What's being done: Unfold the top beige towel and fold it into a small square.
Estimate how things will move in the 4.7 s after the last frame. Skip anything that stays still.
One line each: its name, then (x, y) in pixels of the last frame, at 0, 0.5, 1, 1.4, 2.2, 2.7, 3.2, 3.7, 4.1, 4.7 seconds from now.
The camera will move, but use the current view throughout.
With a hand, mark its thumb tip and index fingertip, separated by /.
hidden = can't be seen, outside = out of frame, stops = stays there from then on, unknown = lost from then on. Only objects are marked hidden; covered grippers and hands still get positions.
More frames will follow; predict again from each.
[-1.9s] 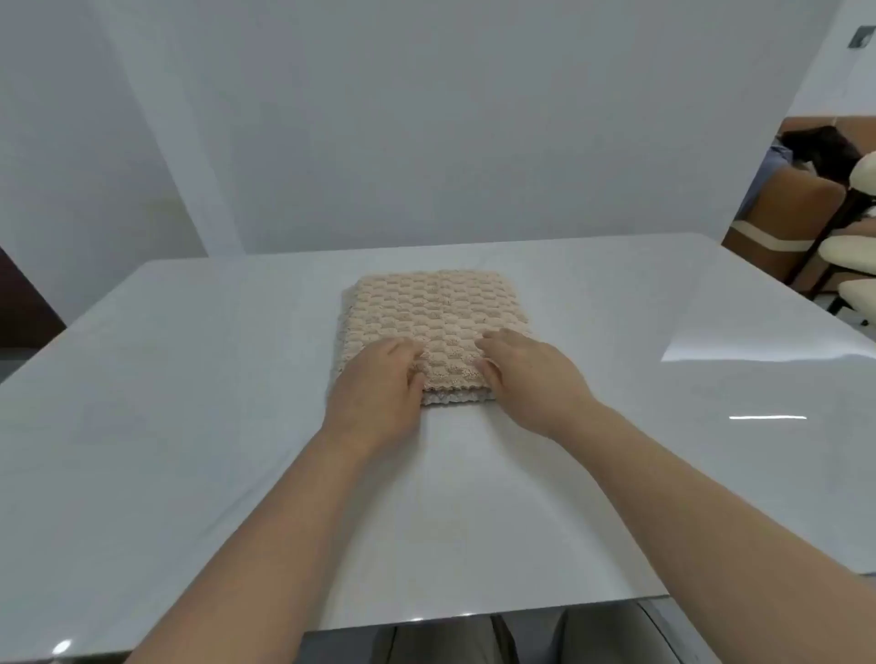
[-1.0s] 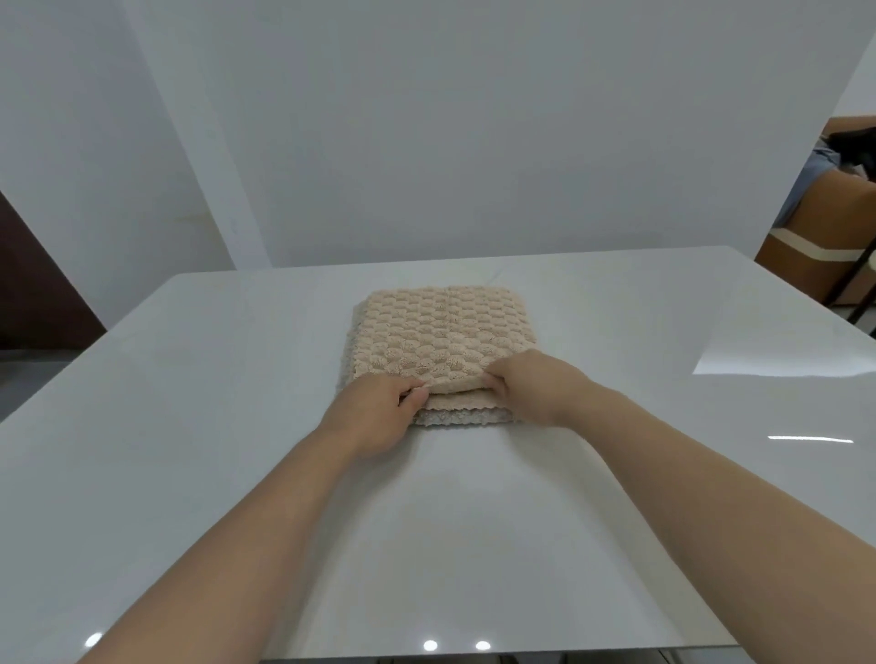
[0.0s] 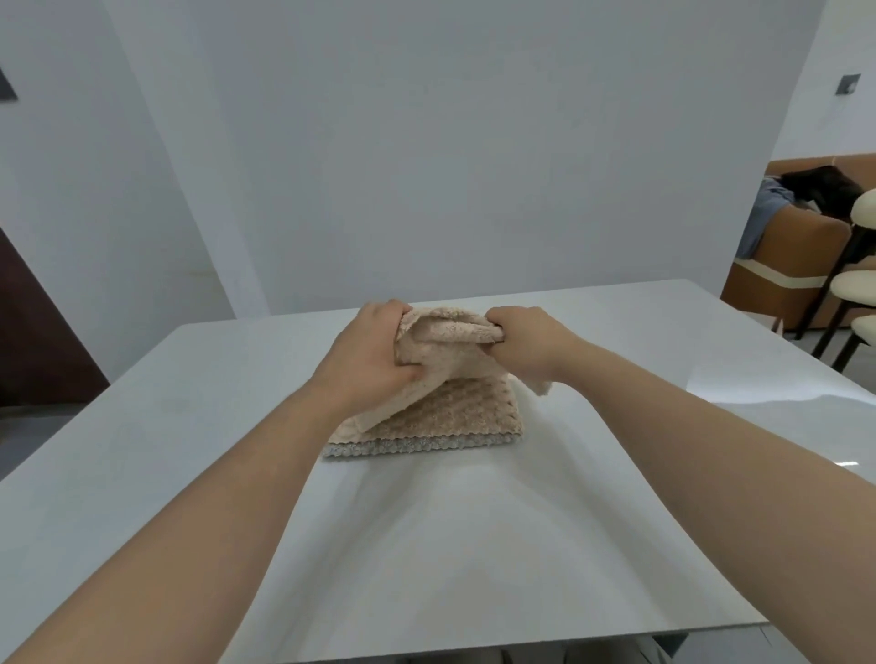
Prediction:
beige textured towel: (446, 348) (499, 414) (623, 479) (627, 478) (627, 435) (641, 434) (653, 442) (657, 447) stops
left hand: (431, 365)/(417, 327) (447, 357)/(448, 370) (581, 458)/(577, 437) (590, 390)/(557, 405) (557, 345)/(558, 350) (556, 377)/(564, 368) (560, 439)/(570, 433) (559, 478)/(566, 476) (564, 486)/(567, 484) (567, 485)/(566, 487)
right hand: (486, 339)/(495, 347) (537, 353)/(548, 360) (647, 417)/(662, 419) (663, 424)/(679, 390) (693, 354)/(699, 361) (746, 382)/(722, 371) (786, 444)/(751, 432) (797, 487)/(768, 475) (803, 498)/(768, 483) (813, 506)/(779, 491)

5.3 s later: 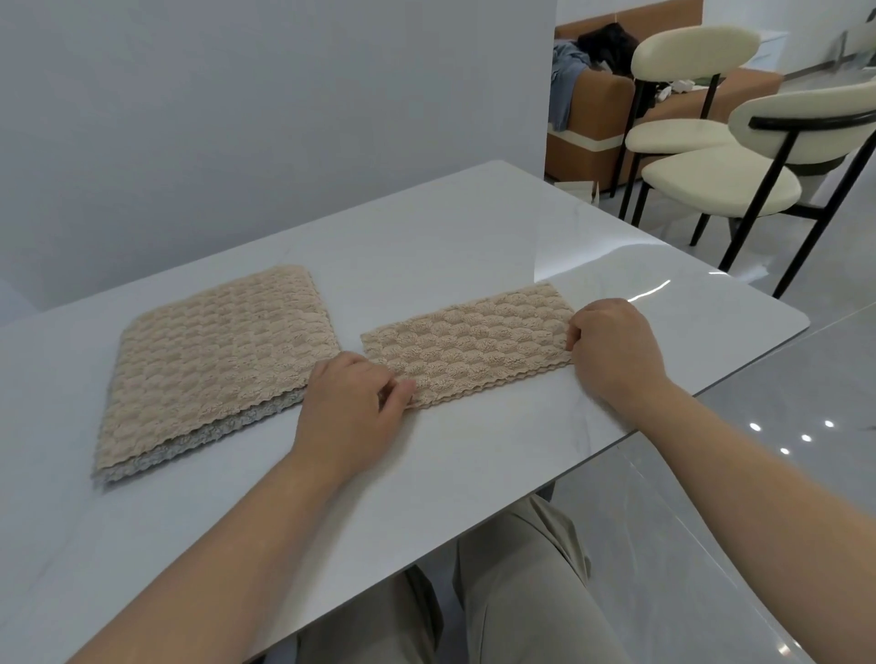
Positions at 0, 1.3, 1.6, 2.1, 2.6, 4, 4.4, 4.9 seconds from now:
beige textured towel: (469, 344) (475, 347) (472, 350) (471, 339) (447, 304) (357, 353) (363, 367) (360, 365)
left hand: (407, 378)/(388, 404) (415, 331)/(393, 327) (381, 333)/(387, 336) (367, 320)/(367, 301) (316, 274)/(317, 262) (306, 242)/(279, 206) (313, 251)/(287, 219) (300, 236)/(259, 209)
right hand: (595, 346)/(580, 354) (520, 298)/(529, 282) (536, 301)/(524, 292) (542, 281)/(543, 264) (542, 252)/(546, 215) (329, 264)/(353, 265) (331, 272)/(355, 265) (334, 272)/(346, 259)

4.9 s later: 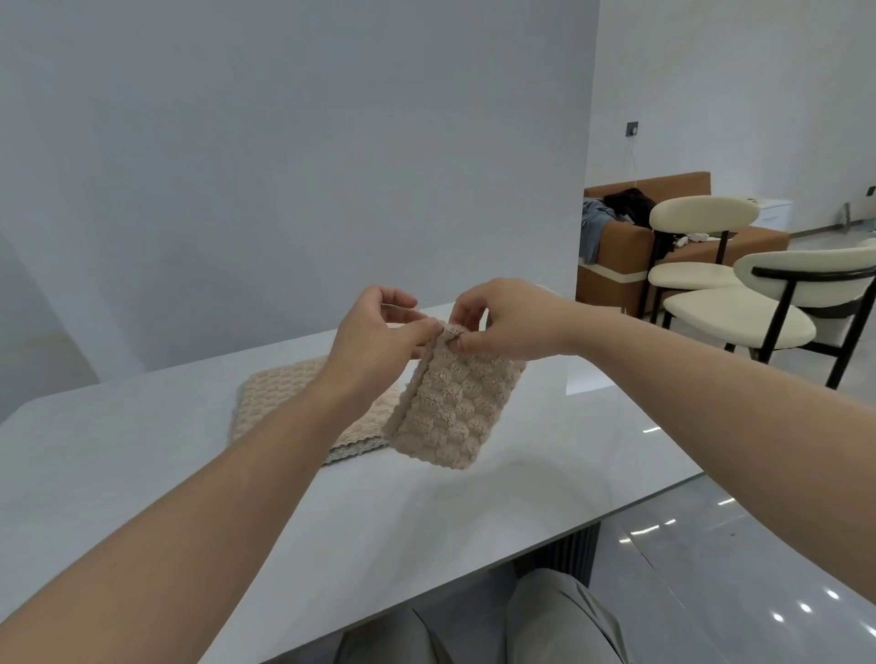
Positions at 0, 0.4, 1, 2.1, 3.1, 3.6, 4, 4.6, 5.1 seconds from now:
beige textured towel: (454, 400) (456, 389) (440, 390) (427, 384) (430, 382) (436, 352) (437, 357) (437, 369) (432, 378)
left hand: (433, 318)/(412, 302) (453, 341)/(425, 353) (441, 331)/(431, 341) (418, 330)/(416, 341) (411, 351)/(422, 339) (386, 337)/(419, 332) (418, 334)/(416, 342) (430, 344)/(426, 352) (404, 361)/(407, 362)
right hand: (448, 340)/(453, 334) (445, 328)/(446, 323) (459, 363)/(465, 344) (467, 359)/(469, 387) (461, 356)/(447, 375) (454, 369)/(473, 371) (472, 374)/(450, 369) (460, 391)/(449, 382) (462, 393)/(448, 403)

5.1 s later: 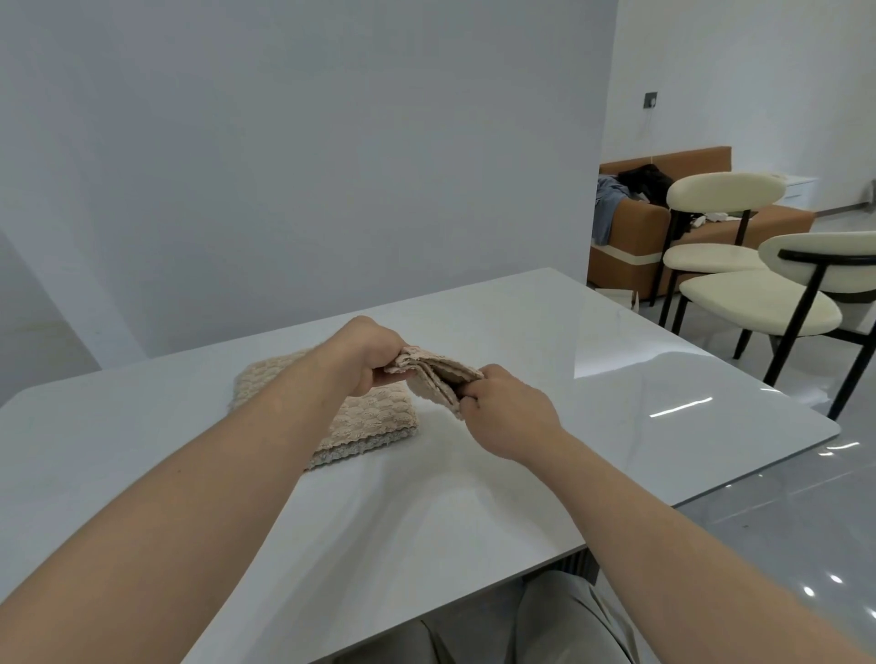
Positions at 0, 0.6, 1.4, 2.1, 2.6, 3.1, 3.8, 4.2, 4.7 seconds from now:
beige textured towel: (438, 375) (437, 376) (421, 366) (481, 385) (496, 386) (494, 372) (448, 330) stops
left hand: (408, 356)/(411, 357) (404, 358)/(414, 359) (387, 347)/(396, 348) (463, 368)/(454, 325) (448, 346)/(457, 374) (454, 337)/(452, 351) (415, 319)/(409, 316) (419, 326)/(412, 320) (440, 314)/(431, 307)
right hand: (471, 392)/(456, 401) (432, 405)/(472, 411) (483, 401)/(477, 385) (516, 341)/(503, 374) (533, 338)/(536, 360) (517, 331)/(523, 346) (465, 301)/(466, 304) (465, 304)/(467, 300) (457, 307)/(451, 299)

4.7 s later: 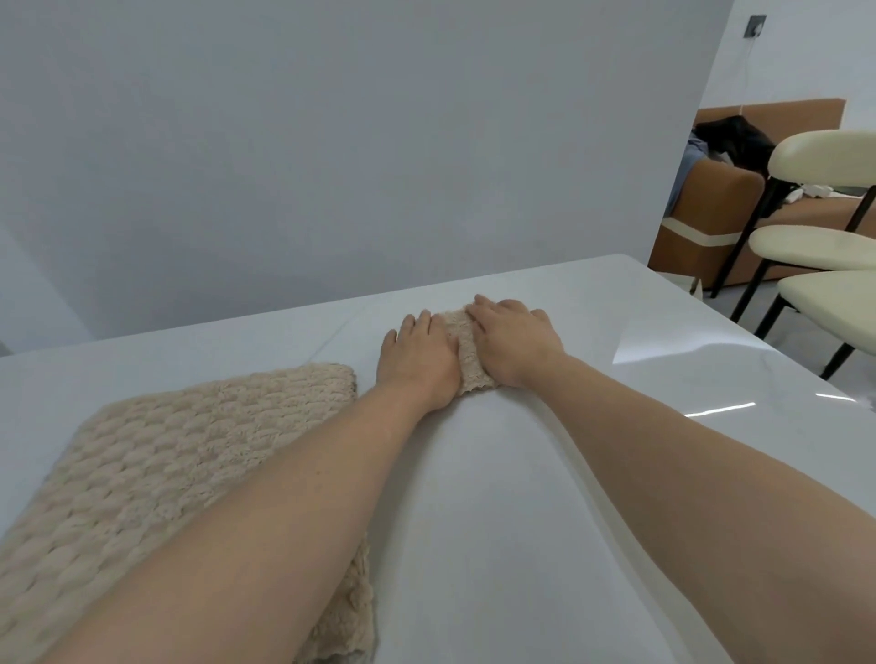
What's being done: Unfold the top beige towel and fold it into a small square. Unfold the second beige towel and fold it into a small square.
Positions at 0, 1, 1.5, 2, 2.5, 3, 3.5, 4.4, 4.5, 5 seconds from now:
beige textured towel: (178, 472) (178, 472) (178, 472) (178, 472) (207, 479) (208, 487) (213, 520) (198, 552) (182, 562) (215, 574)
left hand: (449, 334)/(435, 314) (218, 516)/(220, 454) outside/(28, 598) outside outside outside outside outside outside outside
right hand: (480, 322)/(470, 304) (330, 477)/(343, 442) (309, 561)/(330, 519) outside/(210, 646) (254, 644)/(245, 582) (258, 611)/(249, 565) outside/(239, 578) outside/(197, 626) outside/(173, 636) outside/(230, 644)

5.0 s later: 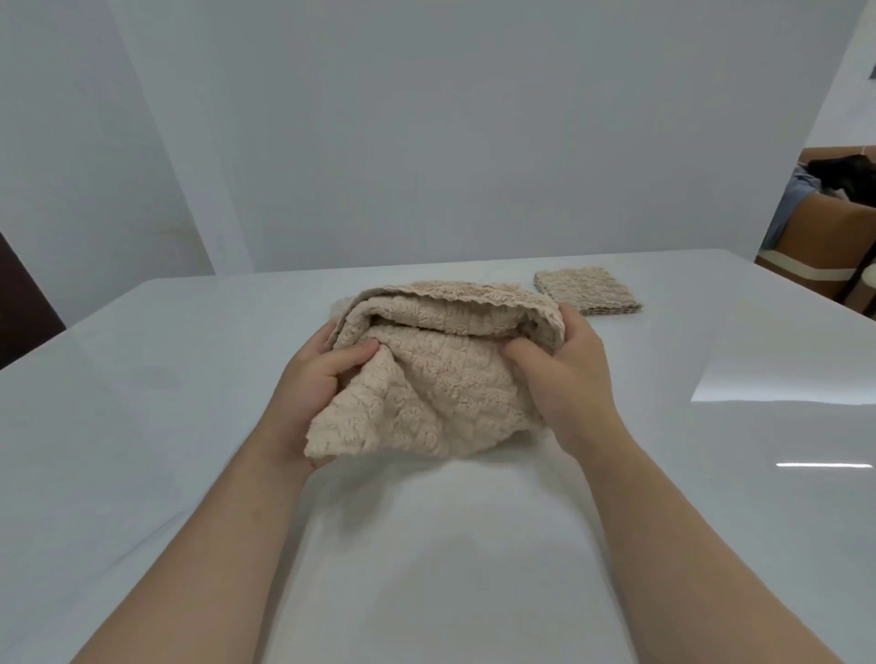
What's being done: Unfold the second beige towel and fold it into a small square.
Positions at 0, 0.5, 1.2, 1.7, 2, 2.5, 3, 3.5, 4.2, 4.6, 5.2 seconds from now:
beige textured towel: (438, 372) (439, 392) (443, 388) (441, 393) (453, 425) (448, 424) (443, 425) (442, 422) (447, 437) (443, 451) (449, 452)
left hand: (378, 350)/(382, 319) (372, 371)/(383, 373) (374, 369)/(397, 363) (374, 382)/(387, 380) (389, 380)/(360, 386) (343, 347)/(329, 377) (360, 327)/(351, 332) (350, 353)/(348, 349) (342, 441)/(346, 424) (338, 499)/(334, 486) (357, 518)/(344, 512)
right hand: (507, 346)/(517, 324) (502, 352)/(520, 320) (528, 344)/(503, 351) (527, 372)/(502, 356) (520, 360)/(537, 359) (553, 358)/(537, 356) (524, 336)/(530, 323) (564, 353)/(543, 326) (566, 392)/(546, 388) (578, 449)/(561, 445) (588, 463)/(574, 479)

